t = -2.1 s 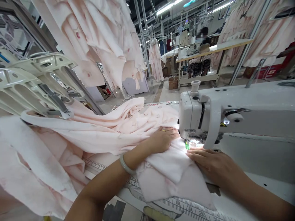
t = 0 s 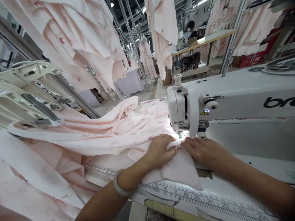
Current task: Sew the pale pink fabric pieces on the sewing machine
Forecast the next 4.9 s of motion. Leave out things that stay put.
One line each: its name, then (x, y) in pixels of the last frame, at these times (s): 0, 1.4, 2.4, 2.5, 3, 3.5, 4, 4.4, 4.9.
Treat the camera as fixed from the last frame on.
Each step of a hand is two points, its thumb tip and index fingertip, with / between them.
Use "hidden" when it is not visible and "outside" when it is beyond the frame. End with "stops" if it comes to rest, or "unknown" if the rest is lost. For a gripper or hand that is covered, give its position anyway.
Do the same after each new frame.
large pale pink printed fabric piece: (137, 131) (137, 132) (137, 138) (136, 138) (136, 137) stops
left hand: (173, 148)/(174, 147) (180, 156)/(184, 152) (178, 163)/(181, 164) (184, 167)/(182, 168) (177, 148)/(176, 154) (177, 153)/(177, 151) (182, 154)/(180, 155) (183, 156)/(180, 158) (184, 158)/(184, 157)
right hand: (192, 144)/(183, 147) (194, 153)/(182, 146) (193, 173)/(196, 176) (193, 174)/(202, 181) (191, 169)/(195, 170) (192, 164)/(190, 162) (192, 167)/(195, 170) (193, 168)/(196, 172) (195, 161)/(189, 160)

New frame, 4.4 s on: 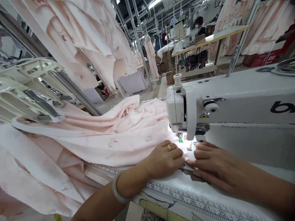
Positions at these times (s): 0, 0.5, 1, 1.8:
right hand: (191, 172)/(194, 176) (194, 165)/(187, 163) (191, 160)/(179, 149) (190, 160)/(182, 145)

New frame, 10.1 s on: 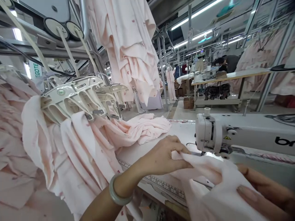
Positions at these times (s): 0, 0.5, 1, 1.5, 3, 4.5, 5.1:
pale pink fabric piece with ruffle: (219, 184) (177, 156) (178, 174) (173, 176) (176, 163) (171, 158) (170, 158)
left hand: (198, 167)/(191, 162) (160, 127)/(165, 137) (152, 183)/(149, 187) (199, 176)/(202, 169) (199, 172)/(208, 172) (194, 162)/(204, 166) (196, 167)/(206, 172)

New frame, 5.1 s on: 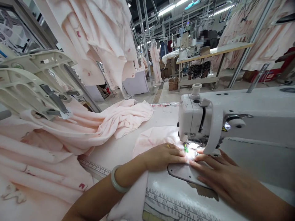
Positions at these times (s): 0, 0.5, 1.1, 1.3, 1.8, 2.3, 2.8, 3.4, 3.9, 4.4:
pale pink fabric piece with ruffle: (149, 153) (147, 155) (142, 157) (140, 170) (152, 171) (153, 171) (153, 171) (154, 167) (154, 167) (154, 162)
left hand: (178, 160)/(188, 163) (174, 150)/(186, 151) (170, 144)/(181, 146) (158, 126)/(163, 123) (188, 171)/(180, 161) (181, 166)/(188, 162) (177, 168)/(186, 162) (175, 161)/(186, 158) (177, 162)/(187, 157) (181, 161)/(186, 159)
right hand: (201, 173)/(186, 162) (198, 175)/(189, 160) (197, 171)/(187, 158) (198, 172)/(186, 163) (200, 186)/(187, 175) (197, 193)/(187, 180) (195, 179)/(184, 156) (195, 174)/(183, 155) (198, 178)/(190, 166) (199, 177)/(187, 155)

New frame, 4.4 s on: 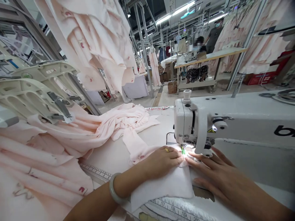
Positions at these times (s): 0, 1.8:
pale pink fabric piece with ruffle: (152, 164) (150, 153)
left hand: (178, 163)/(183, 161) (137, 158)/(135, 157)
right hand: (194, 178)/(182, 157) (194, 199)/(181, 174)

